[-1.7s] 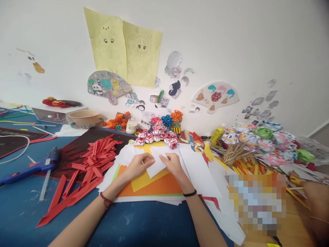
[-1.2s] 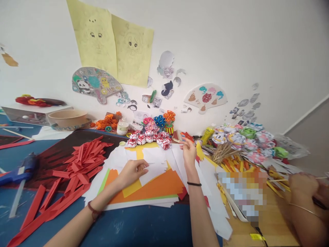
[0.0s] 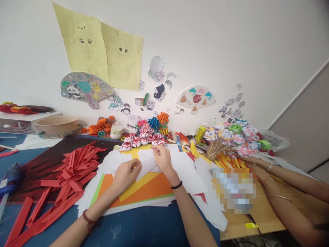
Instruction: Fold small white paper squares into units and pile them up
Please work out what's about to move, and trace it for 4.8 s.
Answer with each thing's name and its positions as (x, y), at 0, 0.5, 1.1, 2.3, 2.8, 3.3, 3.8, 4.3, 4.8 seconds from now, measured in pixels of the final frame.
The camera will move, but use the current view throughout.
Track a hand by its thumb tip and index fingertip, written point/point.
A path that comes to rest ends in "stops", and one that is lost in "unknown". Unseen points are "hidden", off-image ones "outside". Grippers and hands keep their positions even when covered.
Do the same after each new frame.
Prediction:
white paper square: (147, 162) (143, 166) (142, 173) (148, 165) (145, 163) (145, 163) (153, 158) hidden hidden
white paper square: hidden hidden hidden hidden hidden hidden hidden (141, 162) (143, 177)
left hand: (140, 165)/(140, 168) (138, 162)/(139, 165) (139, 166)/(138, 170) (139, 168)/(139, 172) (137, 167)/(138, 170) (139, 164)/(140, 169) (135, 167)/(135, 170) (136, 159)/(134, 162) (140, 164)/(138, 167)
right hand: (156, 150)/(151, 147) (143, 159)/(143, 152) (143, 158)/(145, 159) (152, 153)/(152, 154) (166, 151)/(166, 148) (148, 152)/(146, 150) (157, 149)/(157, 153) (147, 159)/(148, 161) (141, 167)/(140, 170)

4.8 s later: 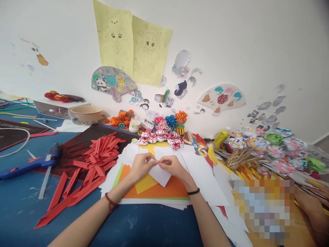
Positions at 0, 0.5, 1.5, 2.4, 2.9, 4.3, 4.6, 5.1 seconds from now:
white paper square: (160, 174) (155, 154) (161, 156) (159, 159) (156, 166) (163, 161) (159, 174) (169, 154)
left hand: (158, 161)/(155, 163) (145, 146)/(143, 148) (158, 160)/(156, 153) (157, 155)/(158, 152) (154, 153)/(152, 150) (161, 157)/(160, 159) (159, 162)/(159, 167) (154, 156)/(155, 160)
right hand: (159, 164)/(157, 166) (167, 159)/(166, 161) (165, 153)/(166, 159) (167, 154)/(166, 156) (164, 165)/(160, 162) (164, 155)/(164, 151) (161, 159)/(164, 163) (178, 148)/(179, 151)

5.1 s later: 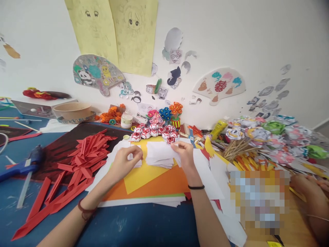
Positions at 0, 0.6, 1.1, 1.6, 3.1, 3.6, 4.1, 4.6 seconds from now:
white paper square: hidden (149, 169) (144, 155) (148, 177) (156, 146) (152, 148) (154, 146) (153, 145)
left hand: (142, 156)/(143, 160) (146, 155)/(145, 160) (135, 146)/(136, 148) (147, 165)/(148, 169) (153, 154)/(152, 147) (152, 152)/(155, 150) (152, 155)/(154, 150) (149, 149)/(151, 148)
right hand: (170, 145)/(171, 148) (150, 161)/(148, 162) (155, 151)/(153, 150) (150, 161)/(151, 165) (155, 143)/(158, 149) (153, 149)/(154, 146) (152, 151)/(153, 144) (154, 148)/(153, 148)

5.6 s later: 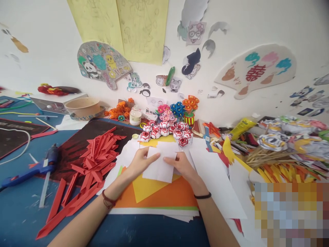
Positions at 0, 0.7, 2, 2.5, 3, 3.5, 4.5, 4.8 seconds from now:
white paper square: (160, 165) (156, 178) (158, 179) (160, 175) (159, 174) (160, 176) (159, 184) (158, 182)
left hand: (160, 154)/(159, 153) (159, 159)/(161, 161) (160, 157)/(161, 159) (160, 156)/(161, 158) (158, 157)/(159, 159) (158, 158)/(161, 160) (159, 164)/(161, 166) (159, 162)/(160, 165)
right hand: (166, 158)/(163, 156) (162, 160)/(160, 164) (163, 159)/(162, 163) (164, 158)/(163, 162) (165, 159)/(163, 161) (164, 161)/(163, 162) (163, 165)/(161, 167) (162, 164)/(161, 166)

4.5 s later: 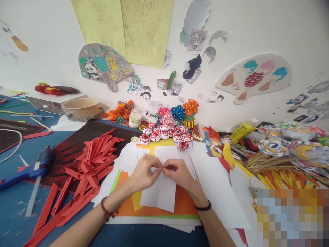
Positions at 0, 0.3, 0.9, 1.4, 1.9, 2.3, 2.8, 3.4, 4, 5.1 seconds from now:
white paper square: (159, 190) (159, 189) (160, 183) (159, 182) (159, 182) (157, 181) (159, 179) (158, 179) (160, 178) (161, 177)
left hand: (160, 169)/(162, 171) (160, 167)/(161, 170) (160, 162)/(161, 166) (159, 162)/(161, 164) (160, 164)/(161, 166) (159, 162)/(160, 164) (160, 161)/(161, 163) (160, 159)/(161, 161) (159, 159)/(158, 162) (159, 160)/(158, 162)
right hand: (164, 170)/(161, 172) (163, 169)/(162, 171) (165, 164)/(163, 167) (164, 164)/(163, 165) (163, 165)/(161, 168) (163, 164)/(160, 165) (164, 162)/(162, 164) (164, 162)/(162, 163) stops

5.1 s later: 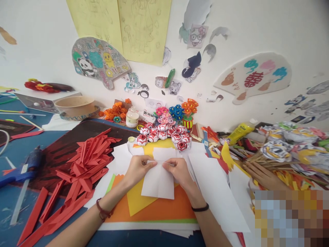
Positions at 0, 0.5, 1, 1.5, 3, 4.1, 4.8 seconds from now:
white paper square: (159, 180) (162, 173) (159, 172) (161, 172) (161, 169) (162, 166) (163, 162)
left hand: (157, 162)/(156, 164) (156, 160)/(158, 159) (155, 158)/(148, 165) (154, 158)/(144, 166) (155, 159)/(154, 165) (154, 158)/(149, 166) (159, 160)/(157, 163)
right hand: (164, 164)/(163, 165) (166, 163)/(163, 159) (164, 166)/(163, 162) (164, 166)/(166, 165) (165, 163)/(168, 164) (167, 162)/(166, 157) (166, 162)/(165, 158)

